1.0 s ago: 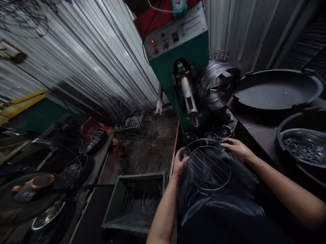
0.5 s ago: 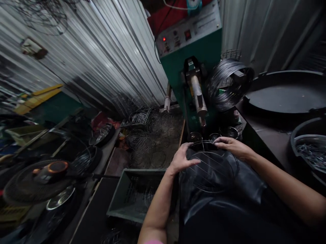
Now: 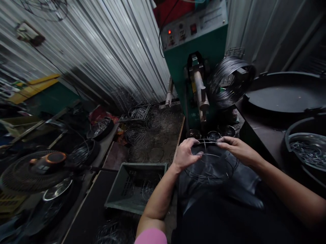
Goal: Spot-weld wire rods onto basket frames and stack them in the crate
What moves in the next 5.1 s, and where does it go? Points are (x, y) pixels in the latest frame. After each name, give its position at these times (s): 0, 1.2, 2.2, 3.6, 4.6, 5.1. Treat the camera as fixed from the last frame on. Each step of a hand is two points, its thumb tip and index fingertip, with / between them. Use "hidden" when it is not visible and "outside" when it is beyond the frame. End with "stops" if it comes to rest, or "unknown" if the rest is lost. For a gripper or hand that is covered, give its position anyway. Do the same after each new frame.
round wire basket frame: (210, 160) (208, 133) (207, 126) (208, 128) stops
left hand: (202, 153)/(200, 144) (205, 135)/(202, 133) (201, 127)/(200, 127) (201, 127)/(199, 127) (222, 139)/(209, 132) (213, 133)/(204, 131)
right hand: (217, 142)/(216, 145) (214, 128)/(215, 131) (208, 120)/(211, 123) (208, 119)/(210, 122) (228, 129)/(225, 130) (217, 128)/(215, 130)

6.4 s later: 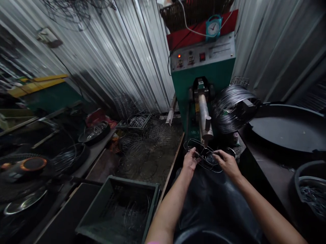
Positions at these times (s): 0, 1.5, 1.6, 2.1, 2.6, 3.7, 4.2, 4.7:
round wire basket frame: (205, 155) (208, 157) (208, 156) (206, 158) (204, 156) (211, 162) (207, 158) (207, 159)
left hand: (195, 148)/(195, 150) (209, 159)/(199, 153) (209, 159)/(199, 154) (205, 158)/(197, 155) (195, 152)/(192, 153) (206, 158)/(204, 161) (199, 152)/(200, 155) (191, 152)/(198, 157)
right hand: (213, 155)/(212, 156) (215, 154)/(212, 155) (215, 154)/(212, 155) (223, 163)/(222, 161) (211, 151)/(210, 153) (220, 160)/(217, 160) (211, 150)/(209, 152) (223, 160)/(222, 160)

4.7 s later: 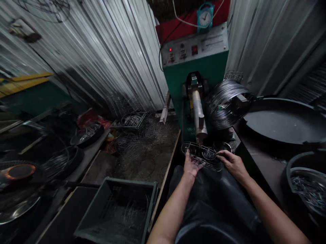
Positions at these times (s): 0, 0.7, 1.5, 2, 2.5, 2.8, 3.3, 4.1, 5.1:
left hand: (187, 150)/(194, 154) (190, 152)/(197, 157) (206, 165)/(200, 156) (208, 162)/(206, 157) (209, 166)/(205, 162) (208, 162)/(204, 160) (206, 161)/(202, 160) (197, 155)/(193, 158) (195, 155)/(192, 157)
right hand: (218, 156)/(217, 156) (211, 153)/(210, 153) (211, 154)/(210, 156) (214, 155)/(210, 154) (213, 159)/(209, 158) (212, 155)/(207, 154) (214, 157)/(211, 153) (217, 156)/(213, 155) (212, 159)/(208, 157)

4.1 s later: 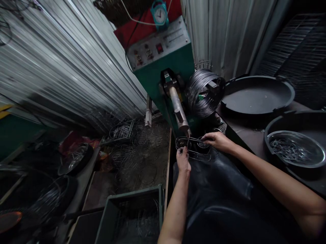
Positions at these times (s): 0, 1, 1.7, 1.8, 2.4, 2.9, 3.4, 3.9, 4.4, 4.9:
left hand: (187, 146)/(184, 150) (186, 147)/(184, 150) (186, 144)/(184, 146) (186, 143)/(184, 145) (185, 143)/(183, 146) (180, 148)/(183, 150) (193, 162)/(185, 151) (191, 151)/(188, 141) (188, 145)/(186, 137) (186, 146)/(187, 135)
right hand: (204, 142)/(201, 142) (200, 146)/(197, 146) (199, 143)/(198, 143) (199, 142)/(198, 143) (200, 142)/(199, 141) (204, 143)/(200, 138) (200, 145)/(196, 143) (198, 139)/(194, 138) stops

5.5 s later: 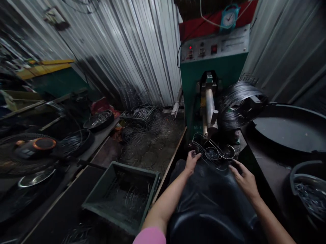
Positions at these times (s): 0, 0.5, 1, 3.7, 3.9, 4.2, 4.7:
round wire basket frame: (209, 151) (205, 151) (204, 153) (178, 162) (184, 160) (190, 158) (191, 162)
handful of short wire rods: hidden hidden hidden hidden hidden (228, 197) (211, 201)
left hand: (200, 153)/(195, 149) (205, 160)/(200, 154) (203, 159)/(201, 156) (177, 172)/(175, 166) (179, 172)/(175, 166) (179, 170)/(176, 167) (177, 172)/(175, 171)
right hand: (230, 166)/(230, 160) (262, 190)/(259, 186) (313, 206)/(323, 203) unknown

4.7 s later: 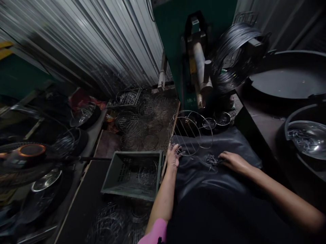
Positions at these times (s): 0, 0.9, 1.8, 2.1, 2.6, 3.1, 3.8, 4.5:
round wire basket frame: (190, 133) (189, 137) (188, 137) (189, 137) (189, 138) (190, 138) (193, 145) (199, 135)
left hand: (177, 145)/(176, 145) (179, 147)/(175, 147) (179, 148)/(174, 147) (179, 148)/(175, 147) (180, 148)/(175, 147) (180, 149)/(174, 147) (182, 152)/(174, 149) (188, 152)/(174, 140)
right hand: (222, 161)/(217, 159) (233, 158)/(230, 154) (229, 156)/(225, 156) (218, 159)/(216, 157) (219, 157)/(217, 157) (224, 157)/(226, 159) (240, 150)/(238, 152) (244, 150)/(242, 147)

